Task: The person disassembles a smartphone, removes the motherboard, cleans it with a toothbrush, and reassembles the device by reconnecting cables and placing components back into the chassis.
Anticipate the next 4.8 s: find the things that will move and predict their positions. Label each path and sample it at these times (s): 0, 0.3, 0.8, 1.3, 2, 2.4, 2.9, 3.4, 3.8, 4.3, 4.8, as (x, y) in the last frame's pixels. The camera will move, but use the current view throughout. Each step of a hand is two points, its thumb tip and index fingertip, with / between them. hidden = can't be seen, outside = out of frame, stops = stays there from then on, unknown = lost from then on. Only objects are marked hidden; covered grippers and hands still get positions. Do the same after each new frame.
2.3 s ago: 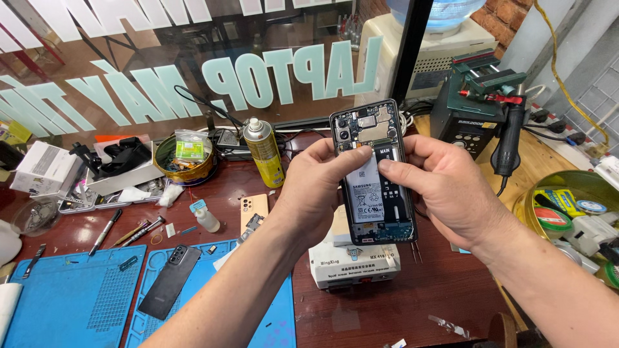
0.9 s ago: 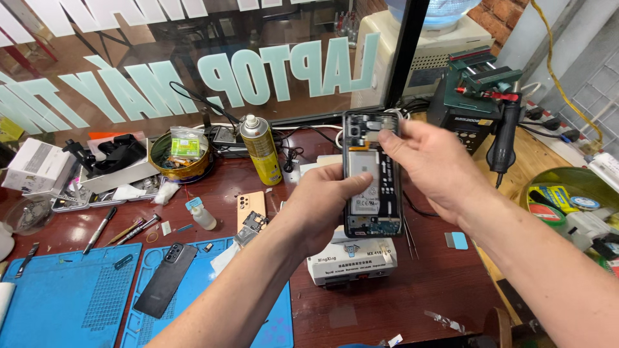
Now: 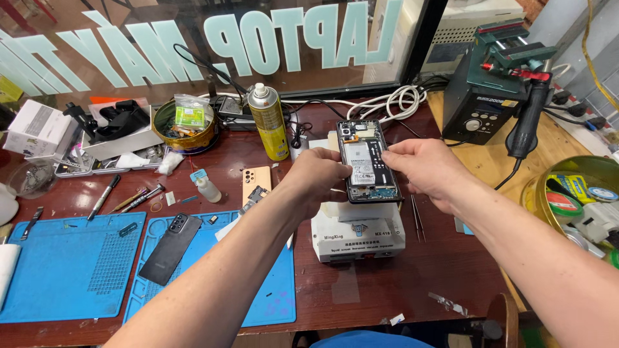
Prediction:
tiny dark phone component: hidden hidden hidden hidden hidden hidden hidden hidden (359, 156) (372, 171) (365, 189)
left hand: (350, 168)/(348, 162) (347, 172)/(341, 161) (337, 174)/(335, 163) (299, 183)/(298, 180) (244, 172)/(245, 169) (243, 173)/(242, 170) (242, 163)/(240, 163) (332, 142)/(328, 146) (352, 152)/(355, 159) (342, 184)/(344, 189) (350, 184)/(346, 183)
right hand: (384, 155)/(380, 160) (381, 164)/(378, 162) (374, 166)/(378, 159) (361, 155)/(364, 146) (337, 160)/(337, 157) (342, 149)/(341, 147) (356, 142)/(353, 139) (378, 139)/(374, 134) (371, 146)/(363, 137) (379, 175)/(376, 173) (372, 189)/(372, 190)

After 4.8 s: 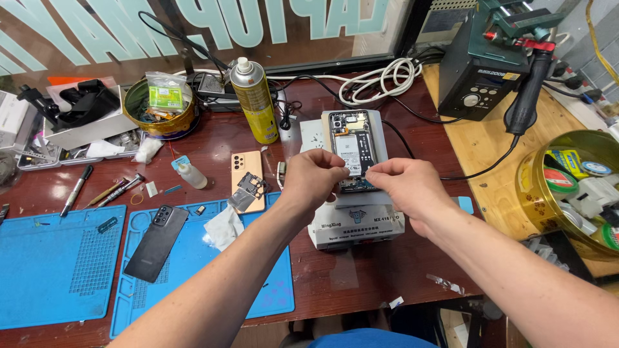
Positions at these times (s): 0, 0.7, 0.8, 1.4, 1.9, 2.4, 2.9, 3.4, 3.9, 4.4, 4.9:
left hand: (346, 172)/(342, 171) (357, 171)/(353, 163) (358, 171)/(353, 162) (348, 168)/(345, 159) (355, 176)/(351, 173) (356, 178)/(349, 172) (351, 175)/(348, 172) (351, 170)/(347, 167) (343, 169)/(340, 168) stops

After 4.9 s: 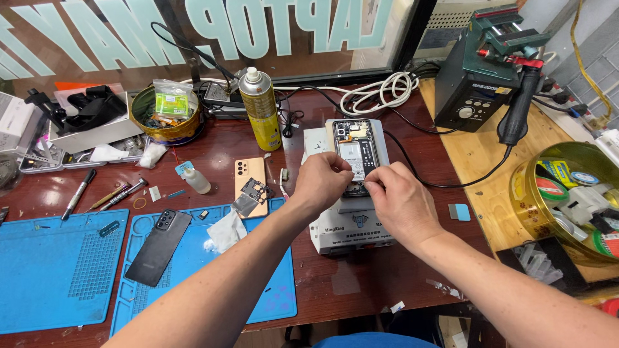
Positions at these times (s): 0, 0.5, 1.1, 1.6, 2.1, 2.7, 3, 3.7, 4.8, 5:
left hand: (349, 174)/(346, 174) (349, 175)/(346, 175) (356, 181)/(346, 176) stops
right hand: (367, 185)/(371, 184) (364, 185)/(369, 186) (366, 188)/(368, 188) (376, 196)/(369, 185) (371, 201)/(370, 189) (372, 203)/(369, 190) (373, 199)/(370, 181) (372, 203)/(369, 187) (375, 207)/(373, 182) (374, 209)/(370, 191)

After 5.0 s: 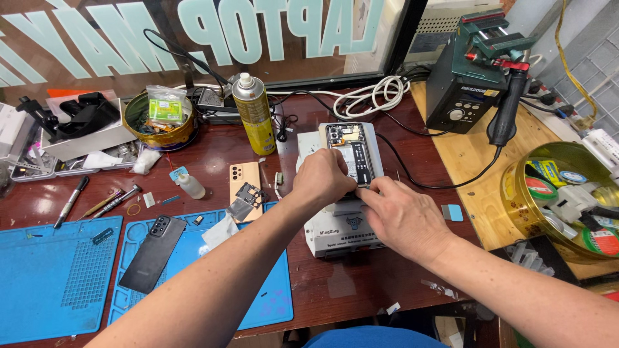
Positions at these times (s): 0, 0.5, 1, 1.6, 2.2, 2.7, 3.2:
right hand: (368, 211)/(363, 193) (366, 209)/(361, 193) (374, 194)/(373, 189) (371, 198)/(369, 188) (385, 193)/(381, 179) (369, 204)/(361, 190) (367, 201)/(361, 184)

